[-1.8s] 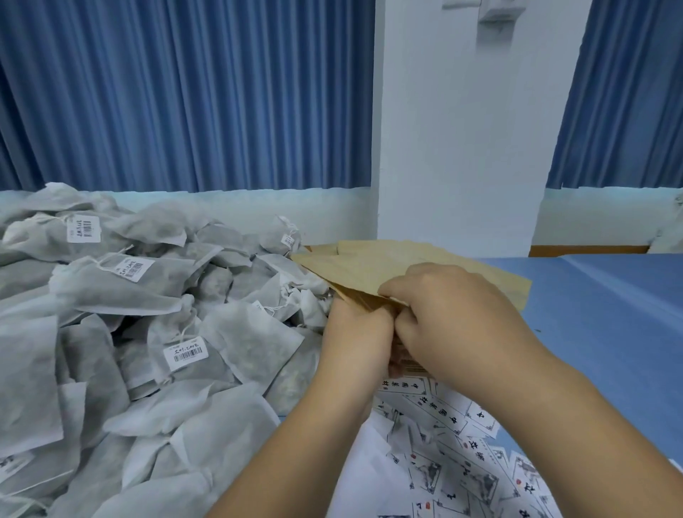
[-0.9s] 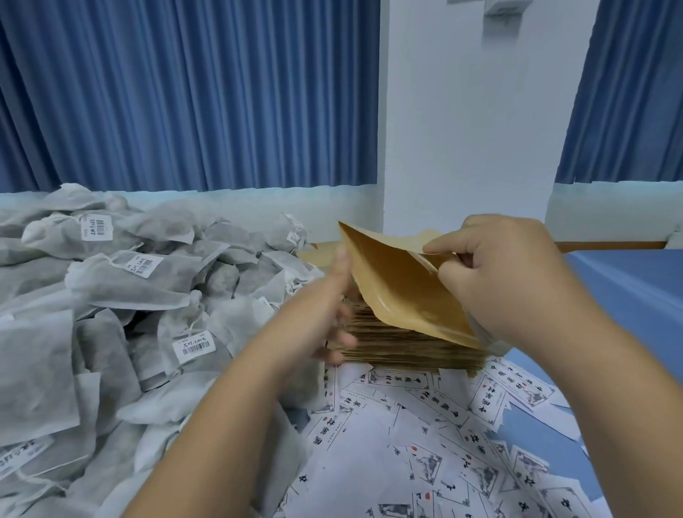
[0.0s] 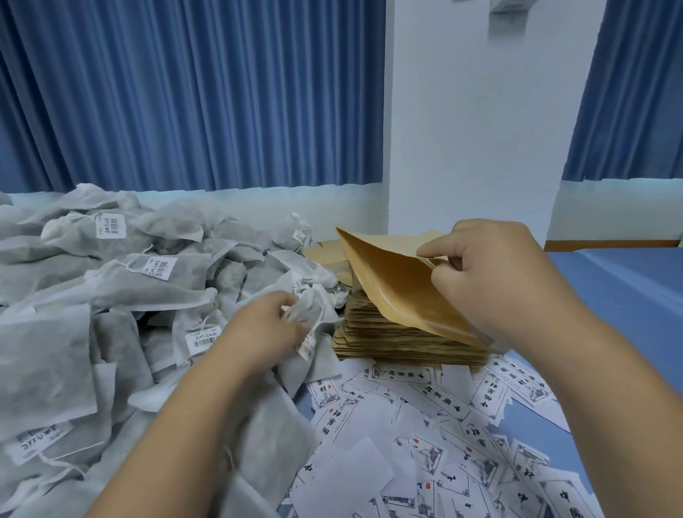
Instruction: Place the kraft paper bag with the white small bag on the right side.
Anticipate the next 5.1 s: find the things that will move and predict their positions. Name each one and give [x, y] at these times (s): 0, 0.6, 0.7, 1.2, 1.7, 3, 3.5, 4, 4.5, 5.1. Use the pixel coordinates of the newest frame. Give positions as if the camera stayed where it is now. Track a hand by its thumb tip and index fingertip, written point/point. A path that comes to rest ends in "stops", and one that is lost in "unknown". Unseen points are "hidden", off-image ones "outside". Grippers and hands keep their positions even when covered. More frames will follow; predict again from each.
kraft paper bag: [406, 286] [412, 284] [438, 305] [406, 259] [428, 272] [416, 281] [417, 282] [420, 297] [402, 250] [394, 261]
white small bag: [302, 331] [345, 214] [414, 246] [471, 307] [426, 268] [369, 300] [372, 300] hidden hidden hidden
white small bag: hidden hidden hidden hidden hidden [266, 444] [268, 390] [350, 281] [410, 305] [406, 267]
left hand: [303, 320]/[305, 308] [310, 225]/[346, 186] [367, 270]/[399, 230] [415, 328]/[458, 321] [445, 288]/[368, 255] [285, 402]/[242, 367] [272, 360]/[240, 354] [342, 302]/[319, 288] [375, 287]/[386, 295] [445, 357]/[419, 288]
right hand: [450, 260]/[416, 260] [441, 260]/[409, 250] [428, 261]/[411, 261] [447, 248]/[427, 245] [453, 249]/[426, 244] [409, 275]/[381, 263] [417, 272]/[386, 263] [430, 264]/[400, 253] [414, 256]/[383, 250] [452, 228]/[418, 234]

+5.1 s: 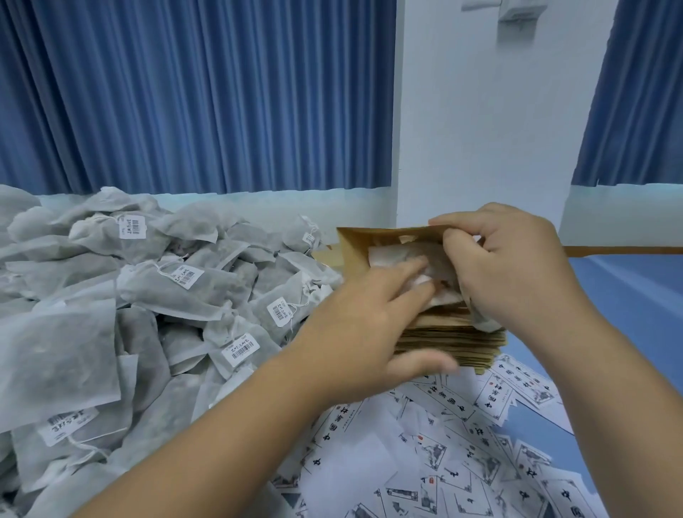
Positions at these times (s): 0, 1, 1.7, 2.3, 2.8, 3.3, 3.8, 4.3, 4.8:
kraft paper bag: [400, 262] [403, 288] [411, 270] [422, 270] [418, 290] [443, 262] [466, 265] [461, 273] [447, 276]
white small bag: [411, 267] [406, 291] [423, 301] [439, 310] [441, 314] hidden hidden hidden hidden
white small bag: hidden [288, 422] [401, 288] [408, 291] [397, 290] [422, 300] [426, 288] [430, 277] [434, 267]
left hand: [448, 354]/[424, 288] [275, 455]/[299, 383] [370, 301]/[396, 266] [391, 269]/[361, 208] [379, 275]/[402, 252] [404, 265]/[424, 239] [412, 279]/[443, 243] [404, 289]/[449, 242] [368, 283]/[395, 239]
right hand: [456, 231]/[423, 237] [422, 254]/[396, 238] [431, 242]/[404, 228] [447, 232]/[416, 222] [427, 254]/[413, 233] [460, 338]/[443, 326] [431, 298]/[430, 286] [431, 271]/[417, 267] [424, 436]/[416, 412]

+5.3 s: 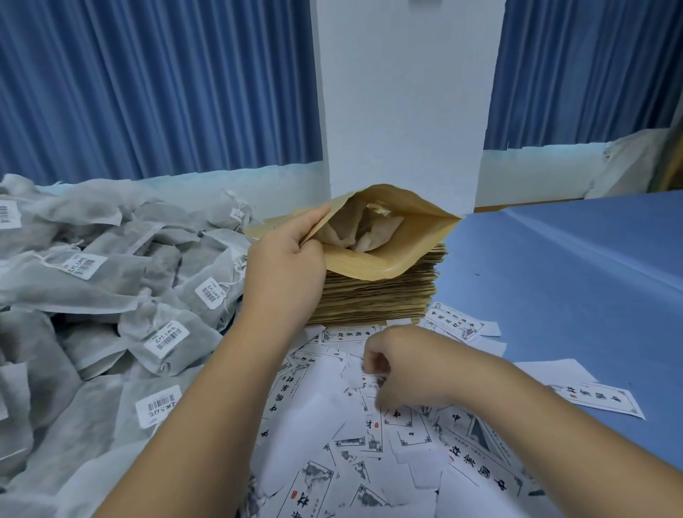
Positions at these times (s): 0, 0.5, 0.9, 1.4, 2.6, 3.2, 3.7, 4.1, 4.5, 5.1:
kraft paper bag: [379, 233] [377, 231] [374, 232] [364, 236] [362, 231] [365, 231] [366, 230] [358, 230] [352, 225] [358, 227]
white paper label: hidden [378, 384] [386, 334] [401, 232] [376, 241] hidden hidden hidden hidden hidden
left hand: [308, 250]/[347, 205] [315, 249]/[350, 207] [312, 249]/[342, 205] [320, 241]/[341, 207] [302, 219]/[317, 215] [351, 273]/[361, 250] [355, 261]/[343, 255] [305, 265]/[304, 260] [274, 253]/[281, 251] [301, 258]/[300, 243]
right hand: [378, 401]/[368, 378] [377, 352]/[389, 358] [380, 321]/[385, 321] [416, 237]/[410, 236] [401, 300]/[385, 237] [418, 250]/[416, 253] [398, 247]/[388, 248] [410, 242]/[403, 246] [435, 233]/[424, 228] [430, 234]/[421, 232]

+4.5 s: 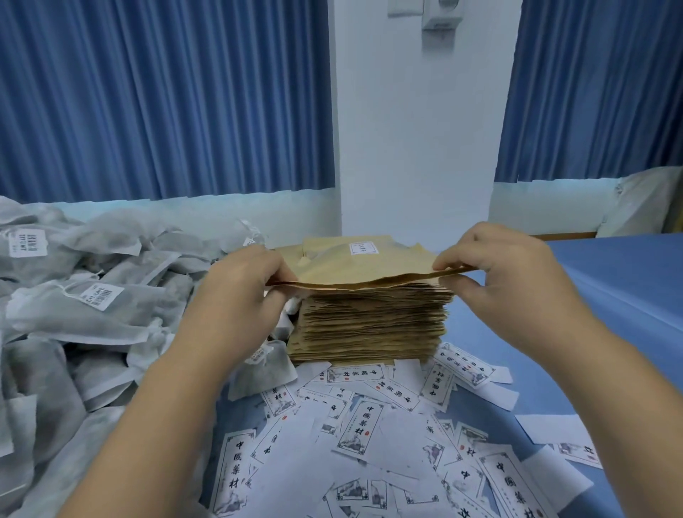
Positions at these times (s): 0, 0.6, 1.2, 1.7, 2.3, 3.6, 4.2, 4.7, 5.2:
kraft paper bag: [363, 267] [369, 270] [371, 270] [371, 274] [365, 280] [359, 263] [357, 275] [370, 269] [513, 262]
left hand: [285, 291]/[292, 290] [311, 298]/[311, 284] [317, 298]/[316, 296] [349, 310]/[342, 306] [352, 320]/[351, 323] [287, 287]/[295, 285] [306, 292]/[310, 291] [326, 284]/[324, 285] [467, 282]/[455, 284]
right hand: [445, 278]/[434, 273] [440, 279]/[432, 277] [435, 288]/[433, 286] [409, 296]/[407, 300] [389, 317]/[389, 321] [434, 245]/[422, 257] [401, 317]/[391, 306] [412, 294]/[410, 270] [528, 298]/[531, 263]

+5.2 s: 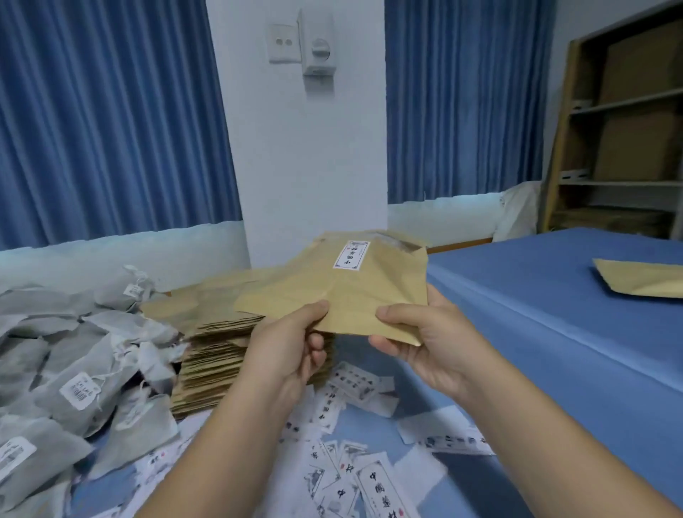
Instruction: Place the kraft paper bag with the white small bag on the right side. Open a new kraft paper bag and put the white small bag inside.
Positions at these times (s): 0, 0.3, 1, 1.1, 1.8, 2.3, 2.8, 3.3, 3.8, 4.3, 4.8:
kraft paper bag: [347, 285] [506, 275] [613, 283] [613, 283] hidden hidden hidden hidden hidden hidden hidden
kraft paper bag: [229, 294] [229, 294] [229, 294] [229, 294] [229, 294] [220, 303] [207, 301] [206, 301] [203, 308] [215, 319] [211, 309]
left hand: [329, 305]/[320, 309] [452, 303]/[455, 305] [384, 299]/[394, 295] [345, 298]/[355, 295] [191, 371]/[200, 368] [217, 325]/[251, 336] [191, 323]/[221, 323] [187, 320]/[221, 320] [190, 313]/[219, 325] [200, 331]/[214, 328] [187, 352]/[198, 345]
right hand: [373, 313]/[377, 281] [514, 307]/[525, 280] [455, 316]/[454, 318] [408, 307]/[407, 308] [271, 330]/[266, 308] [219, 324]/[220, 328] [192, 330]/[183, 319] [190, 331]/[186, 315] [188, 334]/[211, 352] [206, 321]/[201, 336] [157, 337]/[176, 354]

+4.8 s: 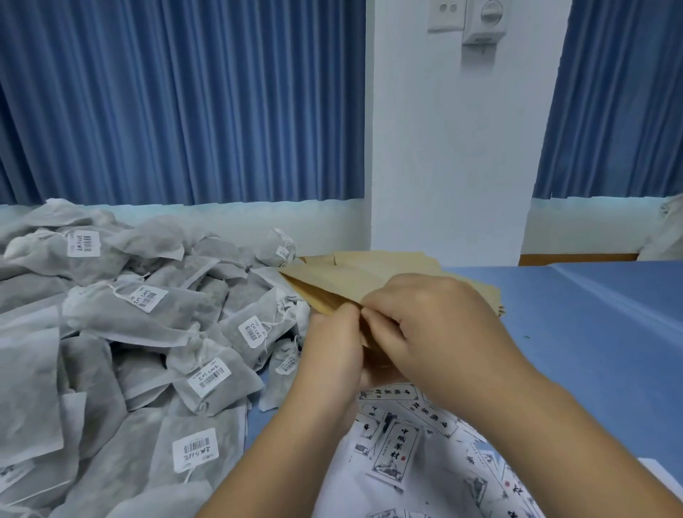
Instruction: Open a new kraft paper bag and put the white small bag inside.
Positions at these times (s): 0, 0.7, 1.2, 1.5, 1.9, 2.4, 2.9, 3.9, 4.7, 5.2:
white small bag: [211, 374] [211, 374] [211, 374] [219, 373] [183, 369] hidden hidden hidden hidden hidden
kraft paper bag: [379, 283] [395, 292] [396, 295] [389, 299] [388, 297] [384, 296] [381, 296] [382, 299] [399, 279] [376, 276]
white small bag: [253, 329] [253, 329] [253, 329] [261, 323] [270, 330] [263, 375] [227, 384] [240, 414] [392, 324] [398, 309]
left hand: [367, 322]/[382, 317] [368, 341]/[365, 315] [357, 311]/[345, 317] [277, 338]/[234, 318] [244, 365]/[249, 330] [228, 403]/[264, 369] [240, 401]/[208, 362] [234, 431]/[229, 376] [395, 356]/[382, 293] [429, 328]/[408, 302]
right hand: [366, 303]/[373, 323] [460, 264]/[428, 249] [446, 274]/[408, 275] [437, 283]/[419, 286] [436, 281]/[423, 286] [425, 281]/[401, 275] [422, 282]/[401, 279] [423, 281]/[398, 273] [434, 264]/[412, 274] [419, 286]/[405, 282]

